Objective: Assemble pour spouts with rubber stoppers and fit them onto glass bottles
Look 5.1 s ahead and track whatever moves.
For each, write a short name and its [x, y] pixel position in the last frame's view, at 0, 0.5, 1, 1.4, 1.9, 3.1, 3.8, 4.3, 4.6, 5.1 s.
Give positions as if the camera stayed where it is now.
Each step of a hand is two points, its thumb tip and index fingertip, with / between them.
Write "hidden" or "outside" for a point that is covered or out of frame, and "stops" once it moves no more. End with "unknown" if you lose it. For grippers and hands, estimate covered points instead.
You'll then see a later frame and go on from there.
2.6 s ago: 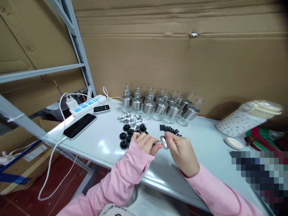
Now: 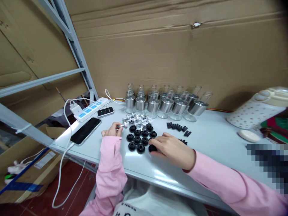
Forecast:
silver metal pour spout: [123, 126] [121, 123] [121, 122] [127, 119] [126, 121] [153, 142] [121, 122] [127, 123] [141, 132] [141, 130]
left hand: [120, 128]/[121, 127] [121, 125]/[120, 124] [121, 124]/[121, 122] [129, 127]/[129, 123] [124, 125]/[123, 121] [156, 151]/[159, 136] [124, 126]/[120, 117] [128, 128]/[125, 119] [143, 137]/[143, 128] [142, 136]/[140, 122]
right hand: [151, 151]/[151, 147] [135, 118]/[136, 111] [137, 119]/[130, 116] [134, 123]/[132, 123] [147, 111]/[143, 109] [161, 138]/[164, 147] [192, 141]/[191, 141] [189, 145]/[180, 142] [176, 137]/[171, 132] [146, 130]/[144, 129]

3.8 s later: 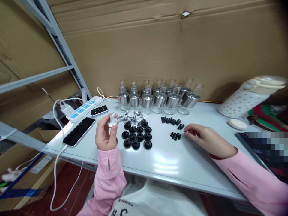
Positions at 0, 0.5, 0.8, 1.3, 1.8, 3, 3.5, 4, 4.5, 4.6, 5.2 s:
silver metal pour spout: [112, 121] [120, 121] [135, 129] [135, 127] [139, 114] hidden hidden [156, 131] [158, 133] [159, 134] [159, 131]
left hand: [116, 125]/[111, 116] [121, 126]/[118, 117] [137, 133]/[136, 124] [136, 132]/[134, 119] [141, 152]/[130, 121] [143, 145]/[134, 125] [143, 141]/[136, 121] [155, 139]/[158, 130] [156, 140]/[159, 133] [156, 140]/[160, 133] [155, 138]/[157, 130]
right hand: [185, 133]/[184, 134] [182, 137]/[174, 136] [169, 131]/[164, 126] [140, 127]/[138, 125] [139, 114]/[142, 112] [132, 121]/[136, 112] [139, 121]/[137, 111] [160, 136]/[157, 138] [160, 137]/[161, 125] [159, 138]/[160, 125] [183, 130]/[180, 132]

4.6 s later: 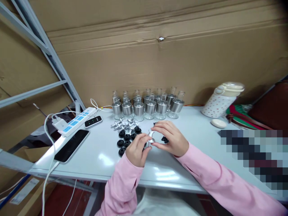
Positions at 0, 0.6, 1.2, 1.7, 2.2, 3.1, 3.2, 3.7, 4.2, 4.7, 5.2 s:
right hand: [151, 143]/[151, 130] [173, 134]/[171, 135] [172, 140]/[171, 140] [157, 127]/[151, 125] [157, 130]/[152, 127] [157, 131]/[151, 128] [157, 131]/[151, 129] [157, 131]/[152, 127] [159, 132]/[150, 129] [161, 133]/[154, 131] [161, 133]/[155, 131]

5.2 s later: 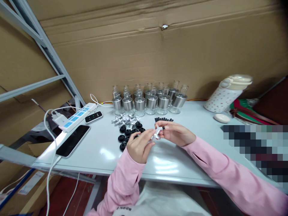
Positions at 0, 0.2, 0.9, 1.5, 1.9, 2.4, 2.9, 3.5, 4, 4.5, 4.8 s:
silver metal pour spout: [157, 133] [156, 133] [156, 134] [156, 132] [156, 125] [156, 125] [157, 130] [162, 128] [164, 124] [162, 128] [162, 128]
round black rubber stopper: [146, 139] [146, 139] [146, 139] [146, 139] [146, 139] [141, 144] [150, 141] [156, 137] stops
left hand: [153, 141]/[155, 131] [153, 141]/[155, 131] [151, 141]/[154, 131] [151, 141]/[155, 130] [143, 139]/[140, 127] [144, 144]/[142, 143] [153, 143]/[147, 145] [152, 142]/[154, 135] [152, 140]/[148, 135] stops
right hand: [163, 128]/[157, 126] [163, 128]/[157, 127] [162, 128]/[157, 127] [161, 125]/[154, 126] [162, 120]/[155, 121] [162, 121]/[154, 122] [163, 122]/[155, 125] [168, 118]/[158, 123] [173, 118]/[162, 119] [171, 124]/[159, 124] [171, 124]/[159, 125]

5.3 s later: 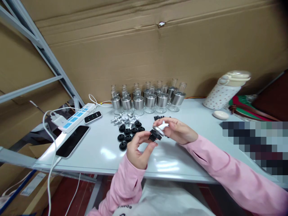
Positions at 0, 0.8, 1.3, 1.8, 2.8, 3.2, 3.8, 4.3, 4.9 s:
silver metal pour spout: [161, 128] [161, 130] [161, 130] [160, 131] [149, 129] [151, 133] hidden hidden [153, 133]
round black rubber stopper: [155, 136] [156, 136] [156, 136] [155, 136] [147, 132] [149, 135] stops
left hand: [155, 142]/[150, 134] [153, 142]/[151, 135] [153, 142]/[151, 136] [152, 141]/[150, 134] [145, 136]/[145, 129] [147, 137]/[149, 129] [146, 137]/[148, 130] [148, 139]/[148, 131] [149, 141]/[149, 135]
right hand: [168, 123]/[159, 125] [170, 126]/[159, 126] [169, 127]/[159, 126] [169, 129]/[157, 127] [152, 133]/[147, 124] [152, 133]/[148, 130] [151, 138]/[148, 130] [153, 138]/[147, 131] [156, 140]/[148, 132]

